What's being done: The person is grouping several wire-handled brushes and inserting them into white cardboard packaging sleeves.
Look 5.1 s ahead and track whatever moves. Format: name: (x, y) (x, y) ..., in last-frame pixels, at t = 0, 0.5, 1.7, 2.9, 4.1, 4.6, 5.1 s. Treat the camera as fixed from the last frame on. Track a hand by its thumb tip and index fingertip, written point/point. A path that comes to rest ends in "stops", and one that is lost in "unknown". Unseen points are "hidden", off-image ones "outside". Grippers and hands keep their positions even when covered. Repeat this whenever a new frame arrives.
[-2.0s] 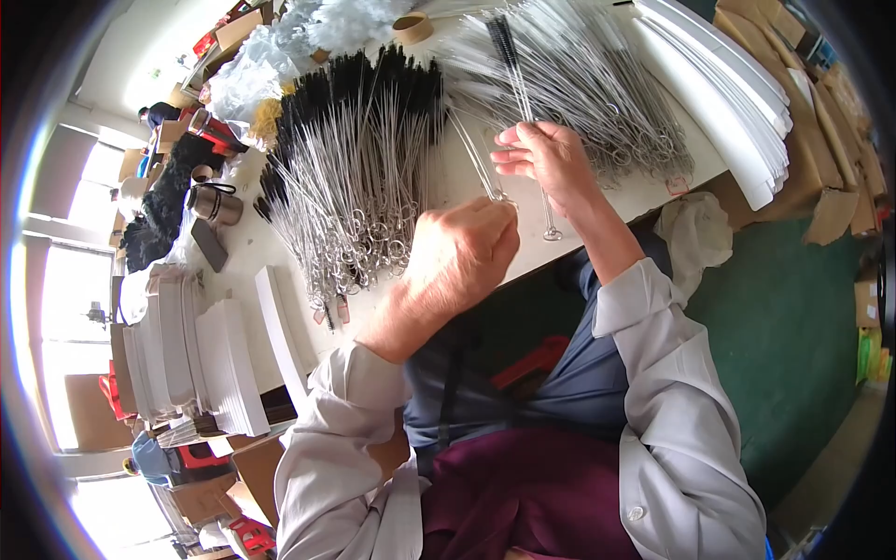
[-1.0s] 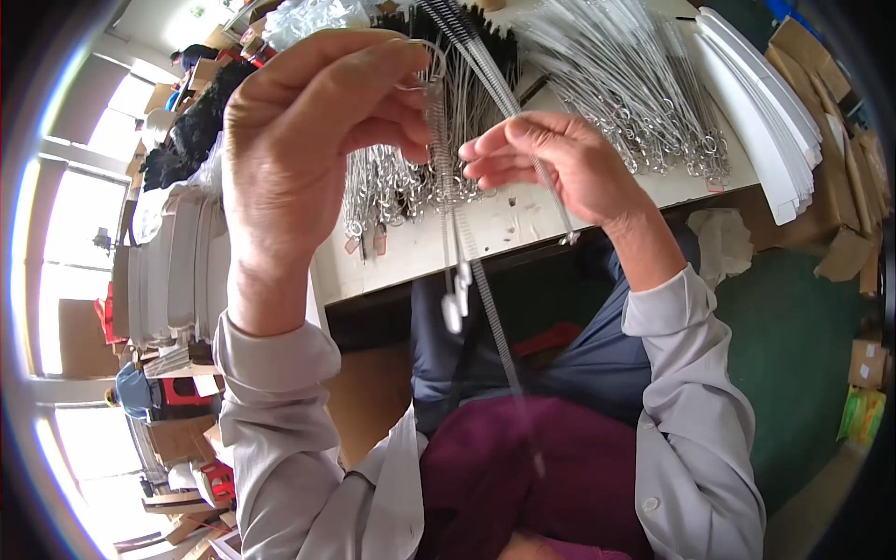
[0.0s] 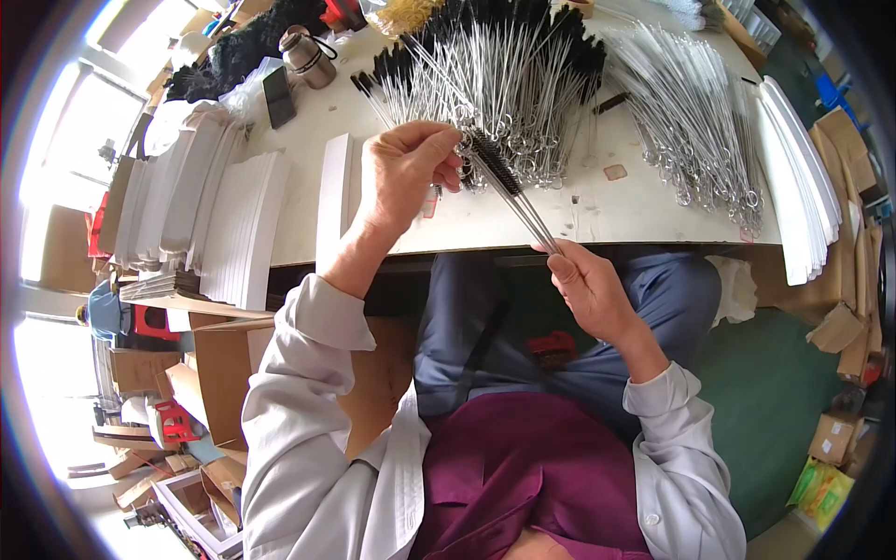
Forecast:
bunch of black-bristled wire brushes: (521, 207) (499, 228) (454, 296) hidden hidden hidden hidden
ring of white-tipped wire brushes: (515, 204) (499, 228) (462, 300) hidden hidden hidden hidden
long white cardboard sleeve: (335, 203) (336, 221) (326, 210) (417, 238) (517, 303) (511, 309) (512, 313)
left hand: (456, 134)/(462, 136) (377, 230)/(335, 207) (340, 199)/(361, 185) (456, 251)/(488, 253) (511, 329)/(508, 286) (512, 338)/(504, 293) (516, 337)/(508, 293)
right hand: (554, 255)/(539, 252) (541, 277)/(528, 266) (510, 327)/(497, 333) (504, 261)/(519, 274) (553, 277)/(556, 273) (537, 303)/(538, 277) (545, 305)/(538, 296)

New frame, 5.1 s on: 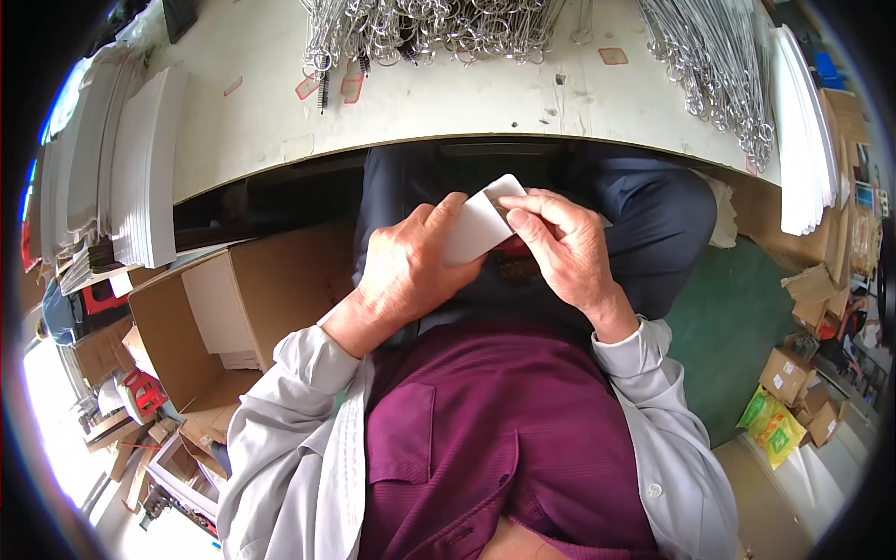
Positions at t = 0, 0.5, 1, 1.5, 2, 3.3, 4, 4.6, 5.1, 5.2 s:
long white cardboard sleeve: (472, 231) (473, 239) (475, 241) (475, 243) (473, 250) (471, 250) (471, 249) (478, 256) stops
left hand: (473, 250)/(461, 196) (469, 261)/(461, 207) (471, 264)/(462, 212) (475, 273)/(460, 215) (472, 273)/(464, 220) (473, 276)/(460, 220) (479, 276)/(469, 210) (481, 273)/(484, 218) (485, 266)/(471, 218) (484, 268)/(471, 221)
right hand: (514, 215)/(502, 201) (520, 206)/(521, 196) (529, 205)/(533, 197) (499, 222)/(508, 202) (498, 218)/(505, 210) (504, 230)/(500, 210) (517, 244)/(502, 225) (505, 237)/(499, 217) (484, 238)/(486, 233) (490, 235)/(490, 232)

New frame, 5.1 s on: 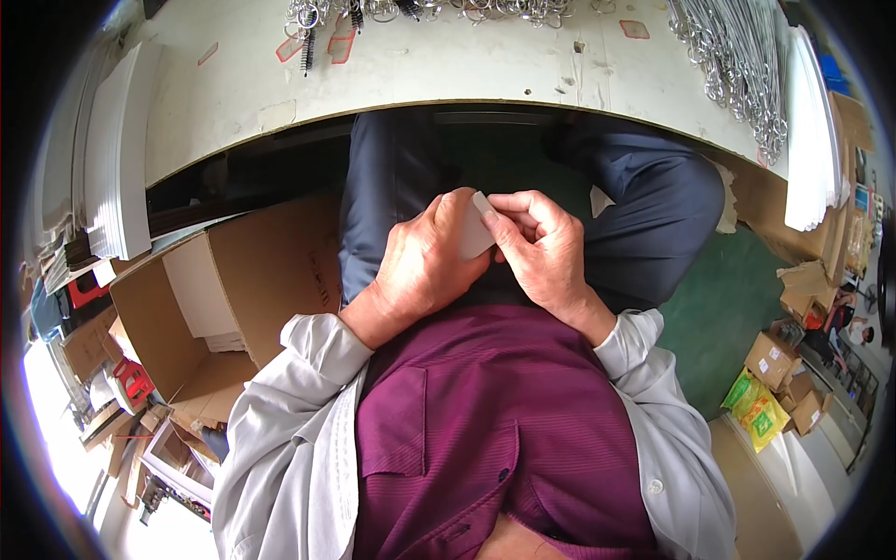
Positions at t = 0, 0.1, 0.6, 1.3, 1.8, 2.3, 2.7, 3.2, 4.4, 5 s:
long white cardboard sleeve: (475, 232) (476, 232) (472, 233) (466, 235) (459, 224) (445, 222) (260, 178) (114, 146) (129, 136) (129, 136)
long white cardboard sleeve: hidden hidden hidden hidden hidden hidden hidden hidden (801, 126) (761, 39)
left hand: (485, 243)/(472, 191) (484, 245)/(472, 195) (482, 248)/(467, 197) (468, 246)/(460, 200) (474, 239)/(456, 191) (473, 244)/(449, 189) (308, 217)/(263, 173) (134, 125)/(126, 110) (383, 108)/(389, 53) (501, 126)/(557, 66)
right hand: (487, 214)/(488, 208) (493, 211)/(493, 207) (496, 209)/(499, 211) (480, 204)/(490, 216) (470, 229)/(471, 180) (478, 218)/(471, 175) (450, 196)/(447, 171) (483, 190)/(482, 177) (790, 193)/(811, 185) (780, 179)/(816, 162)

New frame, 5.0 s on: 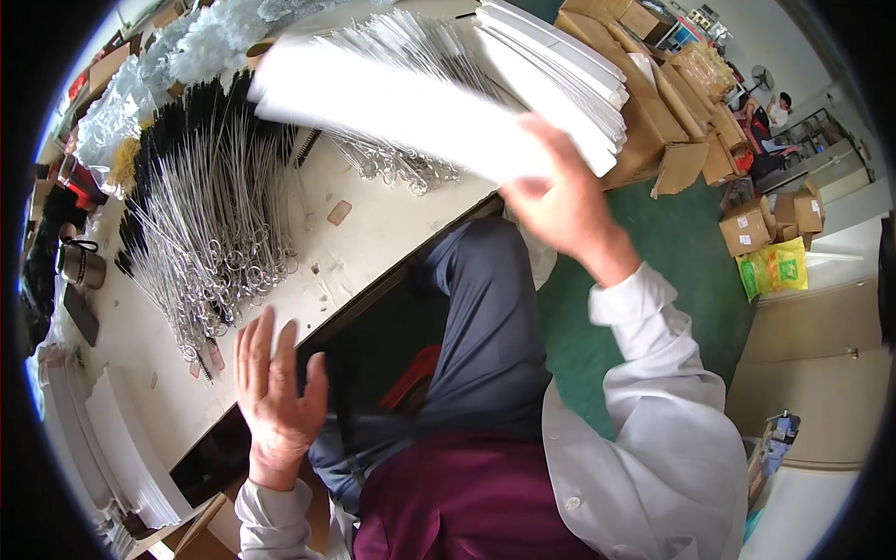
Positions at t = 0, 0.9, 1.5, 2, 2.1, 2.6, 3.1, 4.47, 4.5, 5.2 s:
long white cardboard sleeve: (399, 112) (298, 354) (297, 359) (300, 366) (296, 369) (300, 372) (304, 347) (316, 321) (315, 323) (332, 370)
left hand: (306, 360)/(288, 320) (346, 335)/(319, 290) (351, 346)/(325, 294) (355, 355)/(327, 305) (352, 355)/(323, 307) (346, 351)/(318, 305) (330, 361)/(294, 315) (267, 393)/(247, 356) (265, 398)/(245, 362) (354, 397)/(320, 371)
right hand: (519, 178)/(525, 128) (381, 310)/(381, 278) (381, 296)/(383, 297) (381, 293)/(380, 310) (379, 302)/(377, 313) (369, 333)/(334, 298) (363, 330)/(323, 295) (392, 272)/(370, 230) (396, 270)/(371, 235) (358, 359)/(345, 334)

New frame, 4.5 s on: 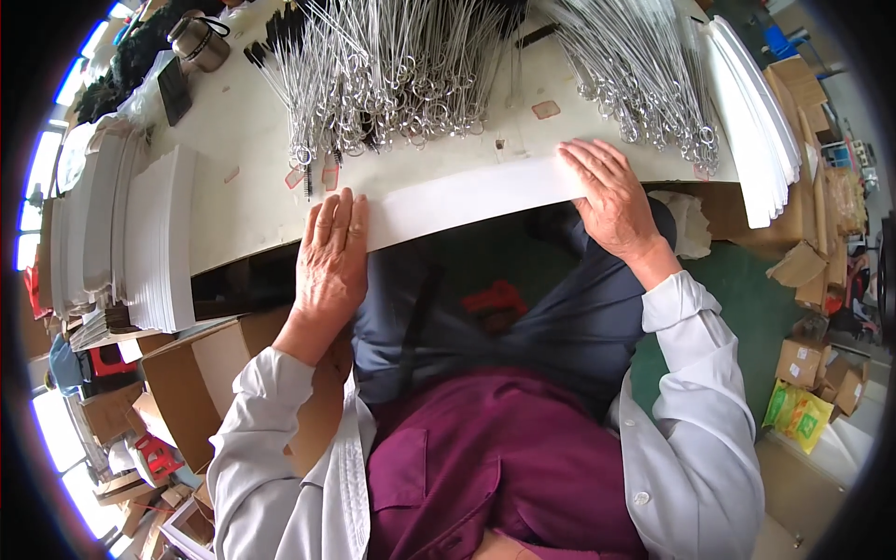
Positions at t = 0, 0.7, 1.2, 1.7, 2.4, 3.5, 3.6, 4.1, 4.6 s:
long white cardboard sleeve: (462, 197) (457, 251) (458, 281) (457, 295) (450, 308) (442, 299) (439, 297) stops
left hand: (355, 247)/(358, 199) (456, 290)/(436, 247) (477, 303)/(462, 248) (473, 319)/(469, 274) (474, 315)/(457, 278) (469, 309)/(447, 275) stops
right hand: (564, 193)/(563, 149) (492, 254)/(498, 223) (475, 279)/(474, 290) (470, 301)/(483, 311) (466, 293)/(465, 285) (459, 291)/(458, 276) (454, 301)/(453, 271) (450, 313)/(450, 275) (451, 309)/(449, 265)

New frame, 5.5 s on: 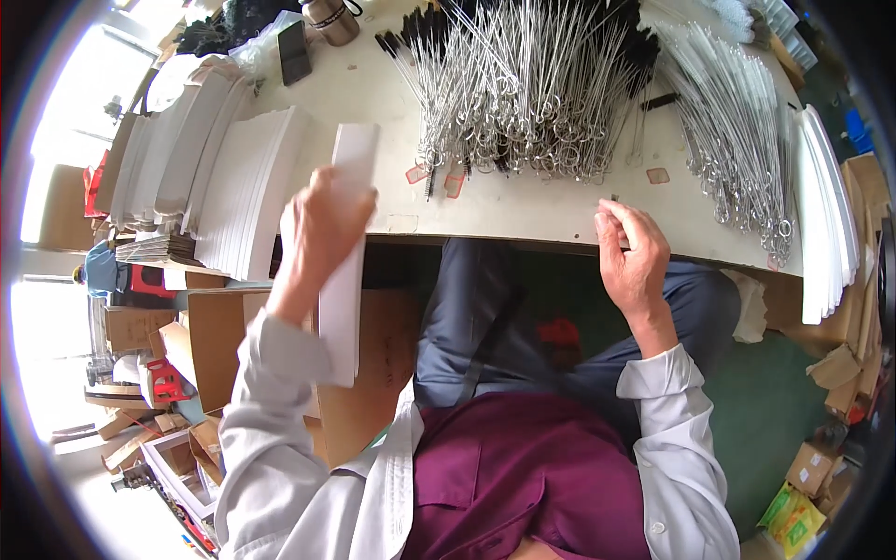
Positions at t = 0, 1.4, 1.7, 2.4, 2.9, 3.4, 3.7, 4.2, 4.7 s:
long white cardboard sleeve: (344, 245) (305, 163) stops
ring of white-tipped wire brushes: (483, 49) (477, 45) (457, 48) (480, 50) (481, 43) (487, 50) (501, 27) (488, 118) (501, 169)
left hand: (371, 195)/(342, 181) (489, 84)/(480, 80) (446, 79)/(444, 77) (469, 105)/(466, 103) (473, 99)/(459, 90) (455, 86)/(456, 102) (483, 93)/(467, 103) (476, 95)/(462, 104) (517, 131)/(533, 150)

